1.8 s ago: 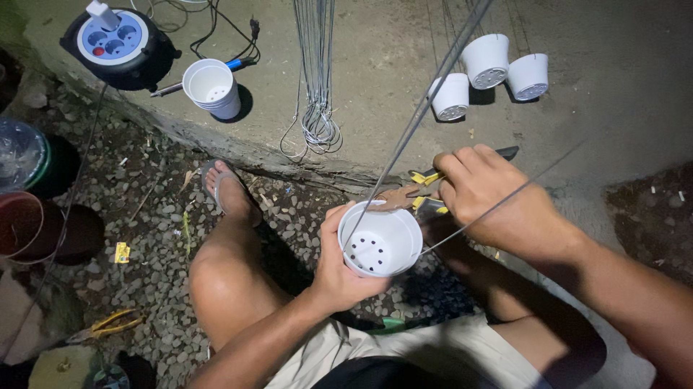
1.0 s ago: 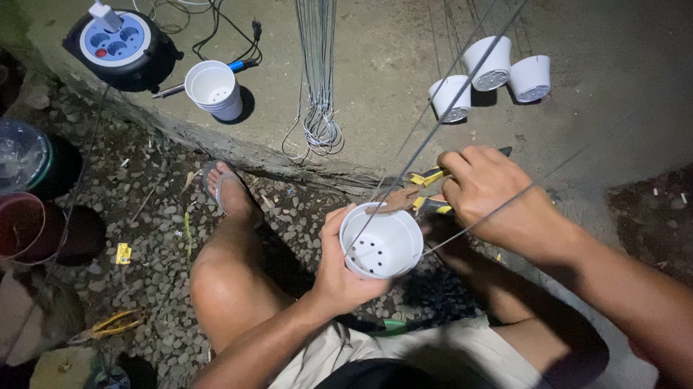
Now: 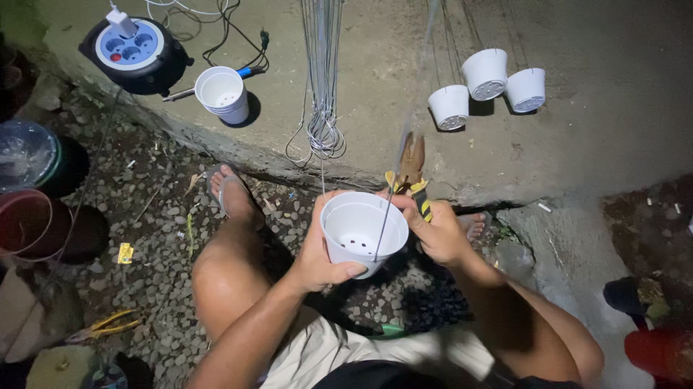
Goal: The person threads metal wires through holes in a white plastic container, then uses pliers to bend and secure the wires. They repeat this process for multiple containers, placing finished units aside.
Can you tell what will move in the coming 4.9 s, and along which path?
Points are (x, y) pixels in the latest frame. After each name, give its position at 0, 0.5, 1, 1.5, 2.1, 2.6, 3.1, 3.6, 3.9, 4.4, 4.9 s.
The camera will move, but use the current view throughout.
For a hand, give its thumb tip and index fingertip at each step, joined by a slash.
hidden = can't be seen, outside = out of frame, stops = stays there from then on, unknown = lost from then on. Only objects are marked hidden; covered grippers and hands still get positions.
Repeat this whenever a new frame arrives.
white plastic pot with hanging wires: (364, 231) (366, 208) (355, 207) (358, 215) (350, 206) (353, 214) (355, 209) (351, 199) (346, 194) (349, 200) (351, 206)
rusty pliers with yellow and black handles: (409, 182) (434, 183) (456, 203) (458, 213) (459, 207) (446, 217) (445, 219) (440, 209) (441, 206) (443, 208) (444, 211)
left hand: (359, 267)/(349, 193) (361, 247)/(337, 178) (353, 256)/(348, 171) (339, 264)/(369, 177) (332, 255)/(361, 175) (334, 261)/(366, 182) (339, 256)/(364, 174) (336, 249)/(352, 164) (331, 242)/(341, 155) (337, 250)/(346, 164) (340, 254)/(350, 169)
right hand: (408, 209)/(383, 202) (406, 222)/(394, 195) (463, 218)/(461, 198) (484, 205)/(462, 187) (484, 207)/(472, 176) (473, 232)/(458, 197) (466, 230)/(459, 181) (466, 206)/(450, 178) (466, 202)/(453, 181) (476, 202)/(464, 179) (473, 205)/(460, 177)

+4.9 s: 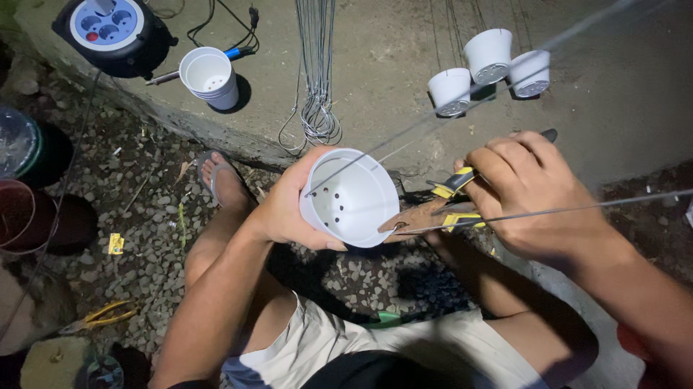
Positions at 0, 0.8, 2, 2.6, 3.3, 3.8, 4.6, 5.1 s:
white plastic pot with hanging wires: (350, 198) (354, 199) (354, 197) (356, 195) (349, 182) (370, 186) (376, 195) (375, 198)
rusty pliers with yellow and black handles: (448, 205) (448, 208) (449, 208) (448, 201) (501, 163) (459, 149) (441, 128) (444, 132)
left hand: (337, 248)/(349, 158) (339, 252)/(355, 163) (342, 247)/(355, 160) (338, 246)/(353, 157) (336, 229)/(353, 155) (392, 241)/(334, 151) (396, 235)/(354, 163) (394, 240)/(354, 164)
right hand: (480, 199)/(467, 169) (485, 197)/(470, 176) (472, 185)/(473, 159) (467, 173)/(480, 166) (459, 169)/(453, 149) (418, 165)/(400, 153) (409, 157)/(396, 155) (406, 159)/(396, 154)

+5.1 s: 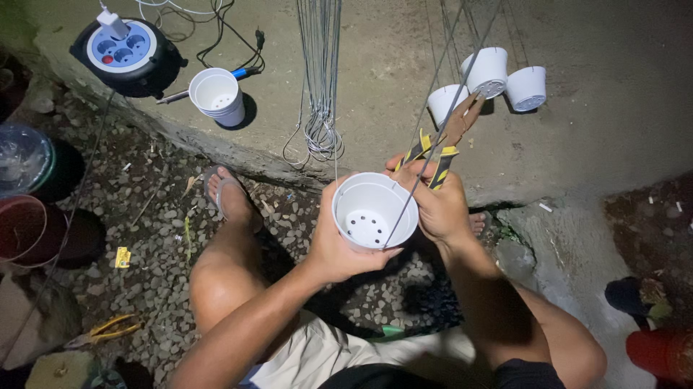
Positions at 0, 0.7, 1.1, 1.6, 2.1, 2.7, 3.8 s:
white plastic pot with hanging wires: (375, 211) (364, 182) (361, 184) (361, 197) (382, 184) (379, 221) (383, 270)
rusty pliers with yellow and black handles: (440, 147) (405, 150) (393, 132) (394, 128) (407, 145) stops
left hand: (394, 252)/(353, 179) (385, 220)/(344, 152) (361, 215)/(347, 148) (361, 243)/(357, 151) (388, 227)/(339, 156) (383, 213)/(351, 96) (397, 84)/(396, 56)
right hand: (404, 173)/(395, 168) (391, 151)/(401, 157) (380, 146)/(400, 144) (380, 136)/(391, 130) (364, 214)/(396, 152) (353, 247)/(400, 197) (362, 283)/(388, 240)

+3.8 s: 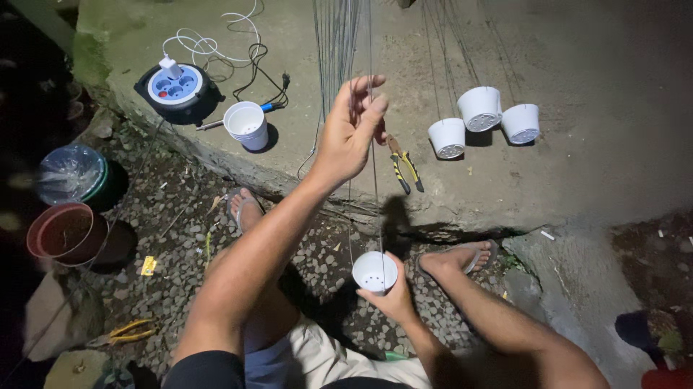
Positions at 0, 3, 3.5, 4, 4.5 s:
white plastic pot with hanging wires: (375, 272) (363, 244) (380, 240) (375, 222) (395, 215)
left hand: (380, 100)/(381, 80) (348, 70)/(351, 91) (351, 60)/(342, 71) (355, 51)/(352, 66) unknown
right hand: (360, 294)/(387, 254) (517, 107)/(524, 84) (457, 280)/(482, 268) (367, 257)/(402, 187) (392, 250)/(407, 176)

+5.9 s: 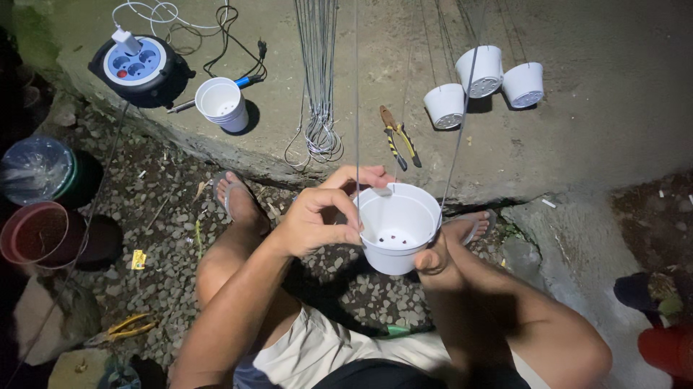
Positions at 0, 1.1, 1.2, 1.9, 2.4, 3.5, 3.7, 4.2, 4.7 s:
white plastic pot with hanging wires: (396, 227) (480, 256) (479, 227) (446, 50) (439, 56) (358, 68) stops
metal wire hanger: hidden hidden hidden hidden hidden hidden hidden (290, 86) (294, 180)
left hand: (360, 245)/(354, 232) (387, 210)/(388, 197) (391, 211)/(391, 199) (388, 209)/(393, 193) (393, 216)/(392, 203) (376, 219)/(371, 203) (374, 222)/(371, 206) (375, 227)/(379, 208) (345, 224)/(360, 212)
right hand: (417, 261)/(376, 173) (482, 242)/(481, 232) (482, 219)/(479, 209) (420, 46)/(465, 39) (405, 64)/(450, 37) (310, 135)/(318, 132) (318, 130)/(322, 130) (289, 170)/(287, 163) (301, 287)/(298, 282)

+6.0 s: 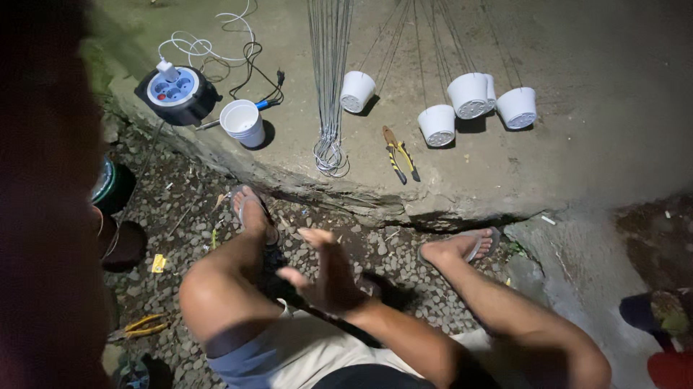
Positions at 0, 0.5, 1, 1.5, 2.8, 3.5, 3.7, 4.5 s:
white plastic pot with hanging wires: (356, 92) (356, 92) (356, 92) (362, 88) (502, 77) (524, 85) (522, 86) (489, 59)
metal wire hanger: hidden (272, 67) (315, 127) (306, 112) (332, 122) (326, 123) (309, 120) (296, 123)
left hand: (98, 25)/(122, 33) (238, 19)/(260, 6) (323, 135)/(334, 127) (314, 131)/(327, 126) (337, 146)/(346, 139) (331, 141)/(340, 136) (318, 134)/(327, 128) (304, 134)/(314, 127)
right hand: (288, 275)/(309, 238) (344, 249)/(352, 242) (350, 169)/(354, 152) (341, 85)/(379, 89) (519, 73)/(510, 76) (535, 90)/(535, 90) (534, 92)/(541, 98) (323, 133)/(348, 123)

